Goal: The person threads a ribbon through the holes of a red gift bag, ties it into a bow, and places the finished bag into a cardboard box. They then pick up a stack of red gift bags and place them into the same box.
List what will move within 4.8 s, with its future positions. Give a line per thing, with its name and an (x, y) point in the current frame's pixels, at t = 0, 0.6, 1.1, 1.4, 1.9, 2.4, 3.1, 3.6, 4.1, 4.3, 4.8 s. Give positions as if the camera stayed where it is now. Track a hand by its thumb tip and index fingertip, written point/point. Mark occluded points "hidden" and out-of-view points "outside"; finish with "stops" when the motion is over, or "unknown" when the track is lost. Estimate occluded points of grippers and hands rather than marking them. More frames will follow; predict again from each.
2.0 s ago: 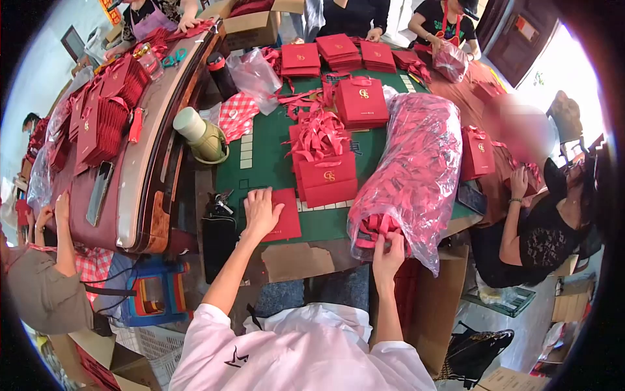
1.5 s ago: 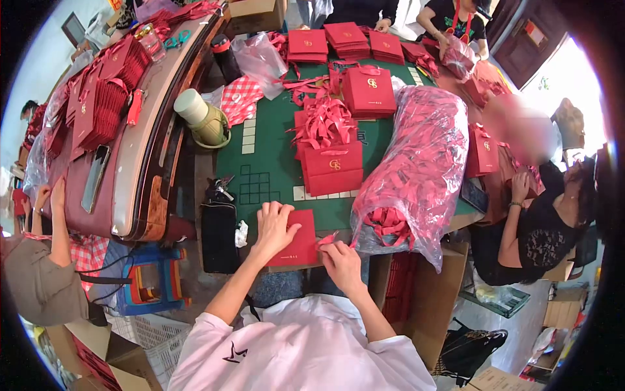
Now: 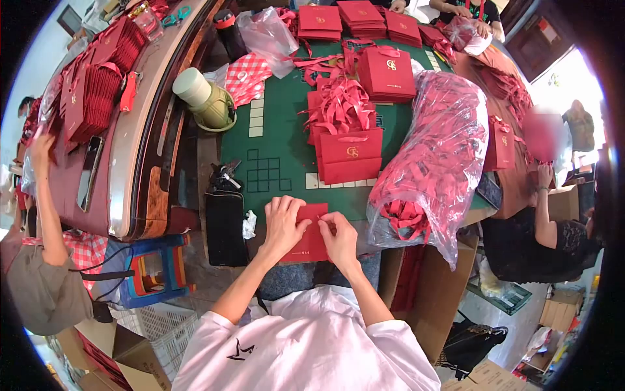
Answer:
red gift bag: (304, 233) (309, 237) (310, 239) (312, 241) (312, 248) (303, 249) (305, 242) stops
red ribbon: (322, 223) (318, 222) (313, 222) (314, 224) (326, 245) (323, 246) (322, 232) (326, 230) (327, 242) (319, 248) (325, 227)
left hand: (308, 222)/(303, 204) (307, 224)/(307, 213) (307, 227)/(309, 218) (308, 227)/(310, 220) (316, 235)/(318, 232) (320, 236)/(315, 232) (314, 225)/(306, 223) (329, 254)/(327, 246) (295, 265)/(297, 260) (295, 257)/(298, 250) (289, 235)/(287, 225)
right hand: (322, 222)/(325, 220) (320, 222)/(323, 221) (319, 224)/(323, 222) (317, 224)/(322, 222) (329, 224)/(333, 222) (323, 223)/(325, 223) (331, 259)/(339, 255) (332, 245)/(339, 247) (340, 247)/(349, 242) (310, 263)/(312, 249) (303, 246)/(306, 241)

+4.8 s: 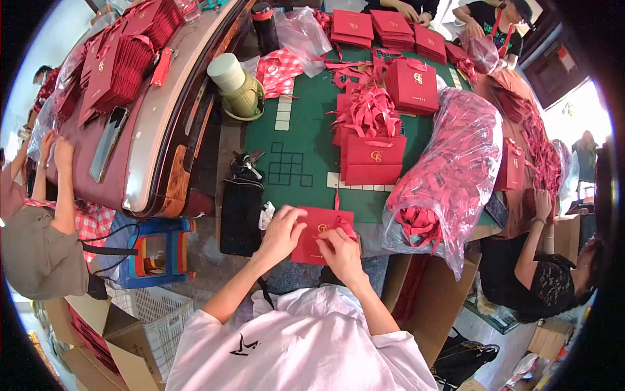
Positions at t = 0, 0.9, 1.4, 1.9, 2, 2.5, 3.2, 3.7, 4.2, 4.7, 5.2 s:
red gift bag: (319, 236) (321, 241) (323, 242) (324, 252) (324, 252) (321, 256) (320, 257) (323, 257) (328, 249) (331, 263) (317, 259)
red ribbon: (344, 225) (345, 228) (345, 228) (341, 255) (341, 255) (330, 254) (329, 255) (333, 255) (338, 252) (355, 227) (343, 220)
left hand: (307, 229)/(306, 219) (303, 225)/(306, 219) (310, 229)/(307, 223) (317, 241)/(316, 237) (317, 240)/(316, 237) (314, 234)/(313, 228) (320, 222)/(315, 222) (326, 226)/(323, 224) (320, 237)/(318, 211) (319, 271)/(320, 243) (308, 264)/(309, 240)
right hand: (320, 242)/(323, 237) (314, 229)/(319, 230) (315, 233)/(318, 228) (325, 230)/(325, 229) (324, 231)/(324, 230) (325, 212)/(327, 212) (338, 221)/(342, 220) (334, 224)/(332, 221) (351, 217)/(349, 219) (374, 205)/(372, 207) (368, 215)/(381, 205)

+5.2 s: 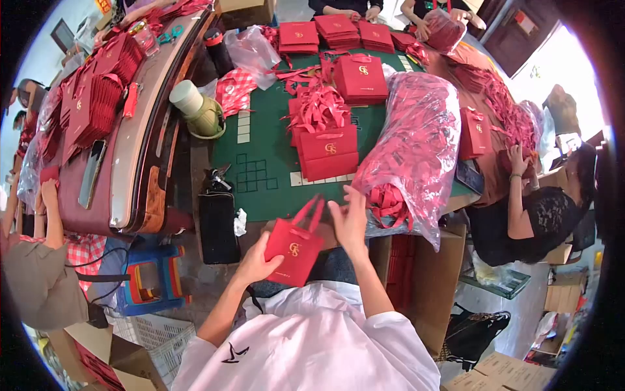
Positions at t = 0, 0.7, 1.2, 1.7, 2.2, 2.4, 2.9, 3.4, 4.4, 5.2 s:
red gift bag: (291, 253) (290, 236) (296, 232) stops
red ribbon: (310, 213) (293, 195) (296, 190) (296, 190) (296, 190) (296, 190) (296, 190) (300, 192) (300, 197) (308, 201)
red ribbon: hidden (377, 201) (334, 222) (318, 226) (312, 236) (317, 237) (319, 239) (310, 245) (312, 233) (320, 232)
left hand: (283, 259)/(280, 236) (317, 252)/(308, 229) (311, 230)/(313, 227) (299, 222)/(301, 212) (301, 222)/(297, 207) (301, 220)/(299, 202) (303, 220)/(299, 208) (304, 219)/(301, 210) (308, 223)/(309, 215) (318, 231)/(317, 228)
right hand: (330, 203)/(341, 191) (360, 211)/(363, 202) (324, 236)/(325, 229) (306, 252)/(304, 246) (330, 228)/(336, 230) (345, 220)/(353, 225) (341, 218)/(346, 218) (319, 222)/(322, 221) stops

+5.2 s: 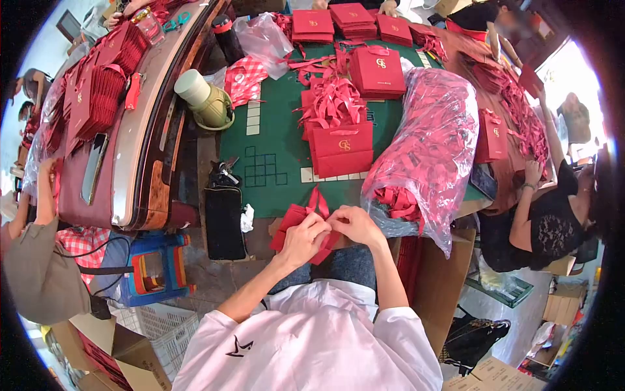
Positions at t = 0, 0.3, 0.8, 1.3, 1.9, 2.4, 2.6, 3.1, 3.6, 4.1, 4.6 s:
red gift bag: (308, 236) (310, 238) (311, 239) (312, 239) (312, 247) (314, 249) (314, 250) (316, 250) (316, 251) (314, 245) (319, 245)
red ribbon: (330, 233) (336, 214) (331, 218) (330, 228) (333, 219) (333, 220) (332, 220) (330, 218) (332, 219) (336, 221) (332, 252)
left hand: (328, 232)/(327, 229) (328, 229)/(328, 226) (313, 225)/(317, 217) (301, 221)/(302, 206) (306, 224)/(308, 220) (306, 223)/(308, 219) (306, 224)/(308, 221) (306, 224)/(306, 222) (305, 224)/(306, 222) (310, 232)/(306, 224) (317, 236)/(314, 231)
right hand: (332, 224)/(330, 223) (345, 198)/(346, 199) (328, 225)/(326, 225) (331, 225)/(330, 226) (320, 228)/(321, 224) (318, 231)/(320, 228) (316, 233)/(319, 231) (314, 232)/(317, 230) (314, 233)/(316, 230) (315, 235)/(318, 225) (321, 224)/(319, 224)

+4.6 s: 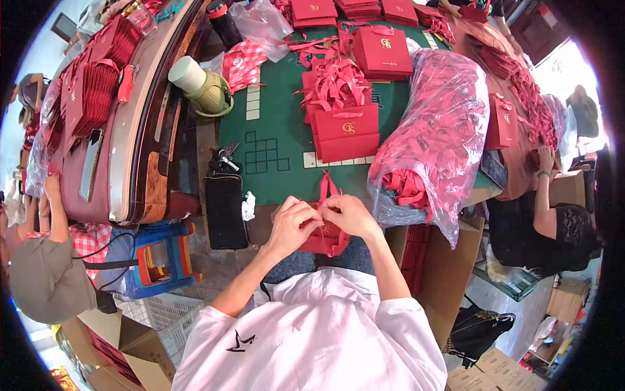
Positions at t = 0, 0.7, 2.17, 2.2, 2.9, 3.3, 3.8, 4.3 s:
red gift bag: (322, 234) (326, 239) (339, 234) (340, 235) (330, 165) (343, 132) stops
red ribbon: (326, 186) (330, 192) (340, 196) (340, 196) hidden hidden hidden hidden
red ribbon: (336, 241) (342, 230) (353, 208) (354, 208) (329, 132) hidden hidden hidden
left hand: (320, 225)/(316, 220) (319, 213)/(316, 208) (329, 237)/(323, 214) (329, 238)/(324, 214) (314, 168)/(306, 143) (335, 137)/(318, 121) (341, 143)/(309, 124) (329, 162)/(301, 141)
right hand: (324, 212)/(323, 211) (355, 193)/(358, 193) (366, 193)/(361, 194) (366, 191)/(362, 192) (385, 201)/(381, 195) (364, 226)/(363, 220) (354, 231)/(356, 224) (365, 186)/(377, 166)

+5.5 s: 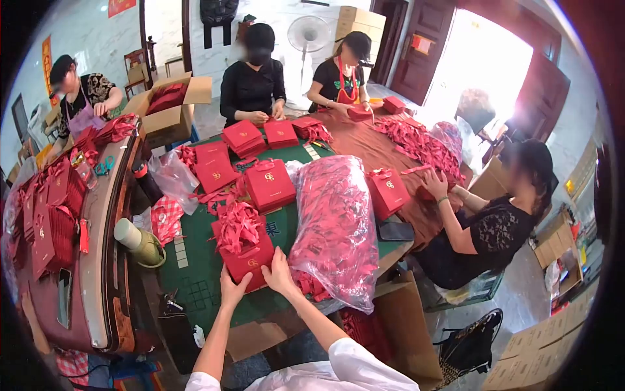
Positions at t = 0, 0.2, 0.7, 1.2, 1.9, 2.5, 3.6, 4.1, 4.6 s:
red gift bag: (249, 263) (248, 262) (248, 259) (245, 253) (241, 241) (238, 235) (246, 235) stops
stack of red gift bags: (248, 260) (246, 258) (247, 257) (244, 252) (240, 242) (237, 236) (247, 236) stops
left hand: (250, 274)/(228, 258) (248, 270)/(226, 255) (244, 261)/(225, 248) (242, 255)/(227, 246) (238, 241)/(222, 232) (234, 234)/(214, 231) (241, 261)/(221, 252) (328, 331)/(330, 316) (350, 370)/(361, 358)
right hand: (262, 266)/(278, 245) (258, 263)/(275, 242) (255, 259)/(272, 237) (254, 253)/(265, 238) (248, 241)/(262, 228) (244, 232)/(258, 222) (355, 332)/(354, 326) (374, 369)/(374, 369) (370, 366)/(370, 368)

